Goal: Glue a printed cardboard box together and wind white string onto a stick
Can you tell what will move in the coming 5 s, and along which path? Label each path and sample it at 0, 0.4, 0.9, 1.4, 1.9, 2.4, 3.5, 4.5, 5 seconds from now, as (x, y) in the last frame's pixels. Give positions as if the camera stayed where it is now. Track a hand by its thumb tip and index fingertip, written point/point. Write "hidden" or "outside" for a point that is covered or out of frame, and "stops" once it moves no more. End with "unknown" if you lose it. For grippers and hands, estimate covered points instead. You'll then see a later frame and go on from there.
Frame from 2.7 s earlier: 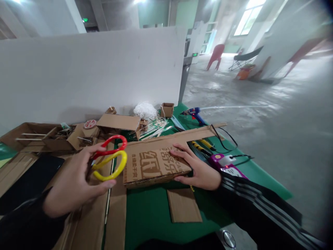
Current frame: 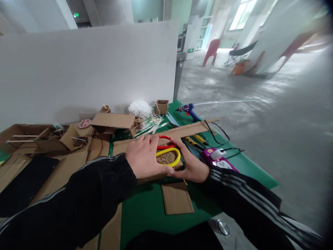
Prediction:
printed cardboard box: (159, 165) (161, 163) (159, 164) (149, 169) (148, 168) (147, 169) (147, 175) (147, 171) (148, 171)
scissors with red and yellow handles: (158, 153) (158, 152) (156, 152) (148, 154) (148, 157) stops
left hand: (176, 170)/(159, 140) (178, 169)/(161, 144) (179, 167)/(163, 142) (146, 152)/(141, 147) (124, 170)/(128, 160) (119, 164)/(123, 157) (119, 171)/(124, 164) (120, 165)/(119, 160) (122, 167)/(120, 161)
right hand: (169, 173)/(170, 139) (169, 173)/(171, 139) (169, 172)/(170, 142) (168, 173)/(169, 144) (169, 174)/(168, 143) (168, 174)/(170, 140) (169, 173)/(171, 146) (170, 173)/(170, 142) (170, 174)/(169, 143)

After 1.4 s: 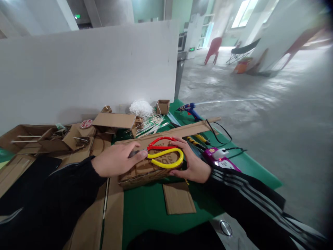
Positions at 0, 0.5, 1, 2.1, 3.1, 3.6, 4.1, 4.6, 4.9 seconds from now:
left hand: (147, 152)/(142, 147) (126, 170)/(129, 159) (120, 163)/(124, 156) (121, 170)/(125, 164) (122, 164)/(121, 159) (123, 166)/(121, 161) (125, 167)/(122, 158) stops
right hand: (170, 172)/(171, 143) (170, 174)/(170, 143) (169, 173)/(171, 140) (170, 173)/(172, 146) (171, 173)/(171, 142) (171, 174)/(170, 143) (171, 176)/(171, 142) (175, 164)/(169, 164) (173, 156)/(169, 157)

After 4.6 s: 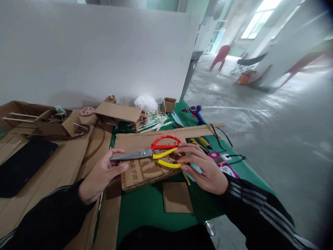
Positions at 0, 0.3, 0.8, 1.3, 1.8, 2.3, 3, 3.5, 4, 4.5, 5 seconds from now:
scissors with red and yellow handles: (152, 152) (152, 151) (155, 146) (156, 142) (156, 146) stops
left hand: (130, 161)/(124, 152) (131, 161)/(124, 150) (131, 164)/(124, 149) (131, 165)/(125, 149) (132, 165)/(126, 150) (132, 166)/(126, 150) (132, 166)/(126, 150) (132, 166)/(128, 152) (132, 166)/(130, 159) stops
right hand: (183, 164)/(177, 163) (184, 156)/(178, 157) (176, 132)/(177, 139) (174, 126)/(175, 136) (173, 135)/(171, 132) (170, 147)/(165, 150) (221, 171)/(221, 165) (246, 189)/(240, 207) (193, 178)/(192, 165) (211, 178)/(205, 166) (210, 190)/(206, 196)

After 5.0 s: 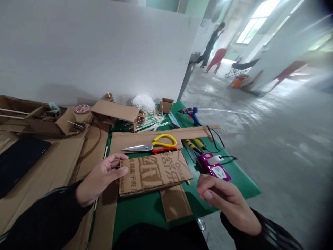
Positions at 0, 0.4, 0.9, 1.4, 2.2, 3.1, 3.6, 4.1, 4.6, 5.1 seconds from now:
right hand: (204, 189)/(200, 195) (223, 208)/(219, 213) (213, 198)/(216, 218) (189, 189)/(195, 185) (186, 186)/(193, 188) (199, 197)/(204, 197) (188, 186)/(190, 188) (194, 199)/(192, 203) (185, 185)/(188, 188) (221, 211)/(219, 224)

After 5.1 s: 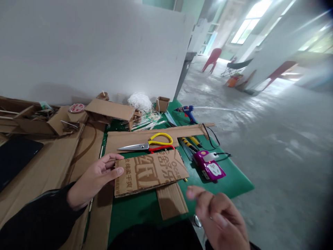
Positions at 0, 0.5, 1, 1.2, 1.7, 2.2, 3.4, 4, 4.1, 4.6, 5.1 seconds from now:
left hand: (124, 166)/(123, 159) (124, 166)/(123, 159) (123, 163)/(123, 158) (120, 159)/(122, 157) outside/(137, 226) unknown
right hand: (214, 207)/(213, 220) (206, 206)/(203, 219) (200, 208)/(200, 225) (196, 211)/(201, 234) outside (147, 249)/(129, 246) (163, 227)/outside (157, 232)/outside (156, 234)/outside (155, 234)/outside (163, 209)/(155, 223)

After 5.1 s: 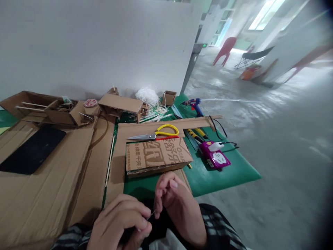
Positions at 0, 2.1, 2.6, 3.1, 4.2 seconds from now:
left hand: (144, 219)/(146, 227) (141, 208)/(138, 170) (138, 176)/(142, 152) (137, 173)/(141, 152) (137, 173)/(140, 150)

